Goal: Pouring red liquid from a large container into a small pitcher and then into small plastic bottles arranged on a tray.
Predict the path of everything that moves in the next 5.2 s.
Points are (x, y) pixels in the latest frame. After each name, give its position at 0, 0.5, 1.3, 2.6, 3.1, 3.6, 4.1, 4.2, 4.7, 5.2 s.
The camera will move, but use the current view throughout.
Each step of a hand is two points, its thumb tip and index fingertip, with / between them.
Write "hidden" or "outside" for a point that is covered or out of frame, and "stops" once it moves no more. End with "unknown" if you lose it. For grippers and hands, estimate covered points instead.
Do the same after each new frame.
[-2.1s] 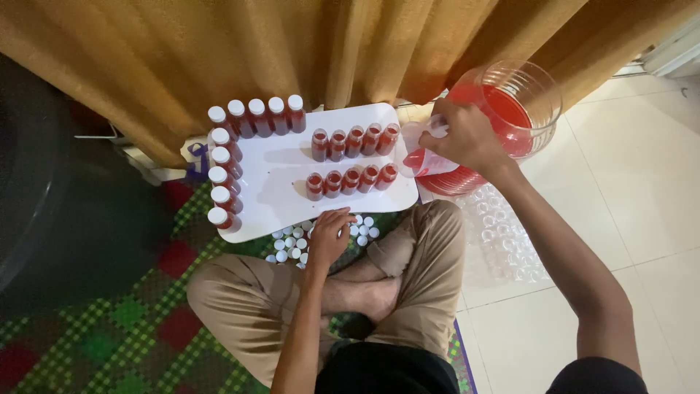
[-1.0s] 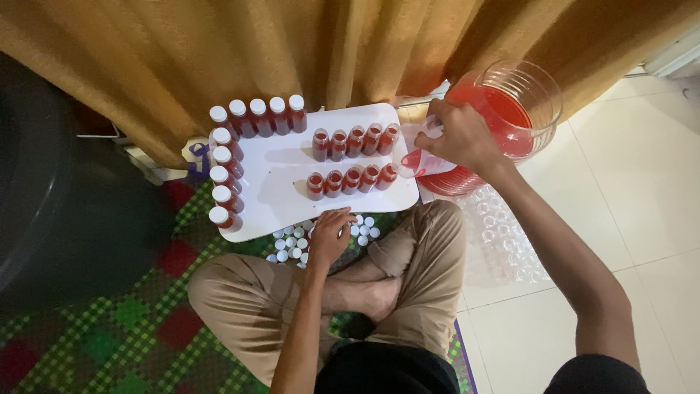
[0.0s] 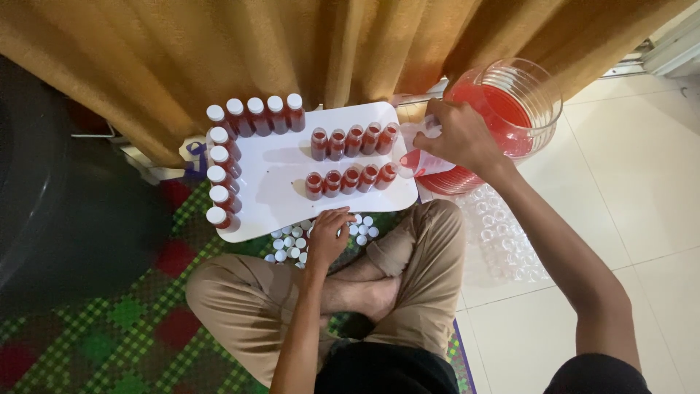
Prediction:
small clear plastic pitcher: (423, 151) (423, 151) (413, 148) (397, 151) (398, 151) (390, 150) (375, 152) stops
right hand: (413, 137)/(427, 124) (413, 138)/(426, 124) (414, 132)/(427, 117) (392, 137)/(403, 122) (397, 136)/(407, 121) (391, 136)/(403, 119) (374, 143)/(382, 125) (373, 141)/(379, 124) (371, 144)/(379, 126) (368, 146)/(379, 128)

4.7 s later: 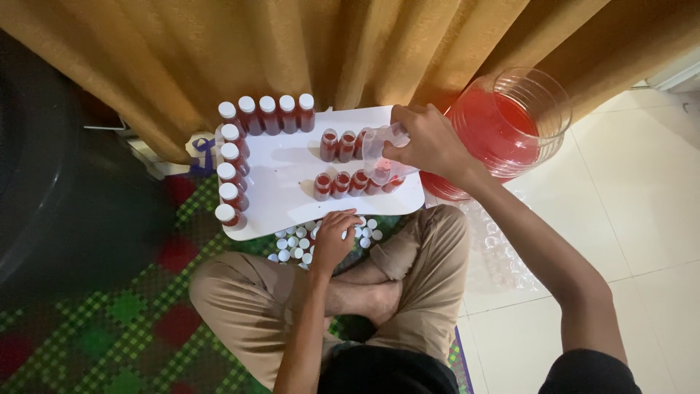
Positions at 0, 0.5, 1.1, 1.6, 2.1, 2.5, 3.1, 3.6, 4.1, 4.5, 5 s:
small clear plastic pitcher: (386, 154) (385, 155) (385, 155) (389, 154) (367, 157) stops
right hand: (384, 147)/(392, 129) (380, 149)/(392, 131) (380, 148)/(391, 131) (390, 140)/(401, 125) (363, 150)/(377, 132) (359, 154)/(370, 133) stops

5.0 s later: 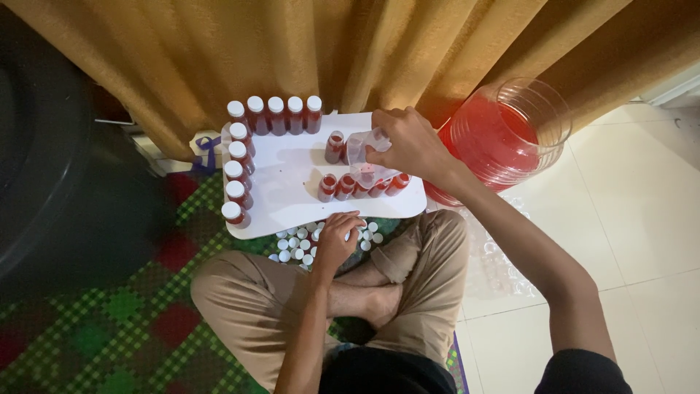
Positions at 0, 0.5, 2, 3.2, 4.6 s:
small clear plastic pitcher: (371, 159) (370, 158) (349, 158) (391, 146) (410, 157)
left hand: (354, 226)/(365, 226) (353, 225)/(365, 226) (354, 226)/(366, 226) (355, 227)/(365, 226) (363, 186)/(352, 165)
right hand: (365, 152)/(375, 134) (362, 153)/(375, 134) (338, 153)/(348, 137) (407, 133)/(416, 129) (445, 157)/(449, 159)

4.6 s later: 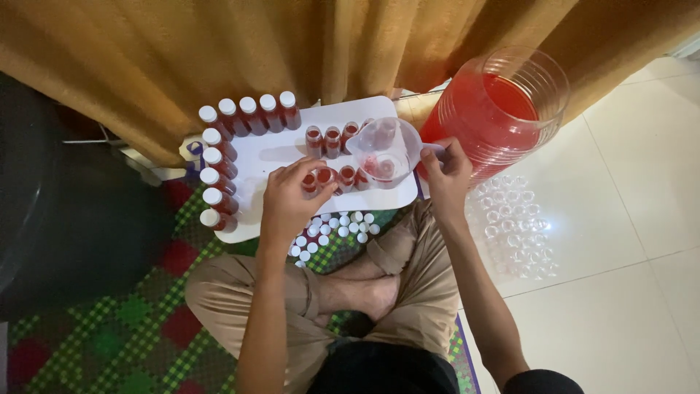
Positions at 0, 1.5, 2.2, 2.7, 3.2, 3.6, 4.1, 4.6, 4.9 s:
small clear plastic pitcher: (387, 151) (366, 150) (365, 151) (373, 145) (385, 142) (393, 139) (419, 123) (427, 115) (419, 112)
small uncapped bottle of red liquid: (325, 181) (330, 165) (330, 165) (329, 170) (328, 177) stops
left hand: (338, 186)/(326, 165) (341, 172)/(329, 153) (338, 174)/(321, 163) (343, 171)/(334, 144) (335, 181)/(330, 159) (335, 187)/(327, 168) (330, 185)/(329, 173) (330, 185)/(328, 166) (333, 187)/(324, 161)
right hand: (423, 147)/(429, 149) (397, 149)/(403, 149) (395, 152)/(401, 152) (409, 147)/(412, 148) (420, 145)/(422, 148) (426, 143)/(430, 147) (453, 122)/(457, 127) (441, 99)/(447, 97) (424, 94)/(432, 86)

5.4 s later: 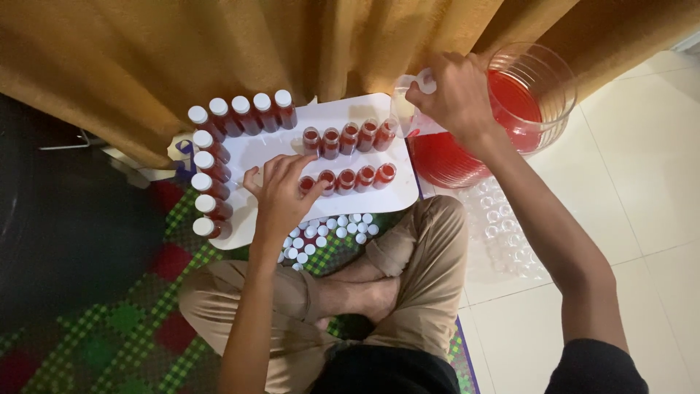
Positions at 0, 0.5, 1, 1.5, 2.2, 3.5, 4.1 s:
left hand: (326, 183)/(315, 163) (319, 181)/(312, 163) (274, 177)/(279, 170) (267, 187)/(269, 179) stops

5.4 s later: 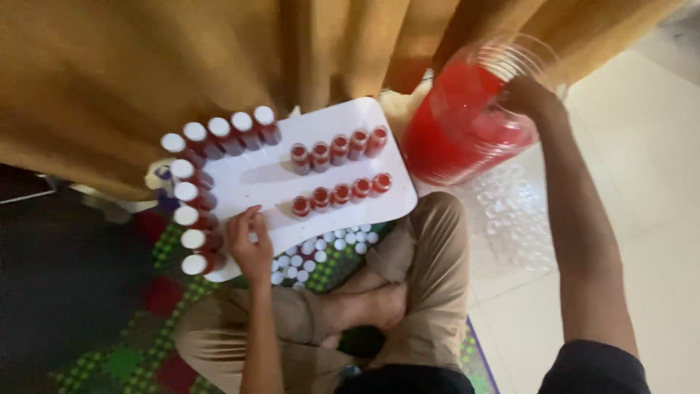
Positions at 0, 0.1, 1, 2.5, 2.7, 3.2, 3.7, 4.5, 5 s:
small clear plastic pitcher: (489, 118) (492, 114) (476, 106) (493, 110) (486, 115) (509, 86) (502, 107) (474, 98) (484, 89)
right hand: (492, 102)/(496, 102) (488, 92)/(498, 101) (471, 77)/(490, 101) (480, 115)/(499, 103) (487, 97)/(495, 105) (503, 80)/(511, 73) (487, 98)/(504, 94) (504, 100)/(501, 99) (511, 84)/(519, 35)

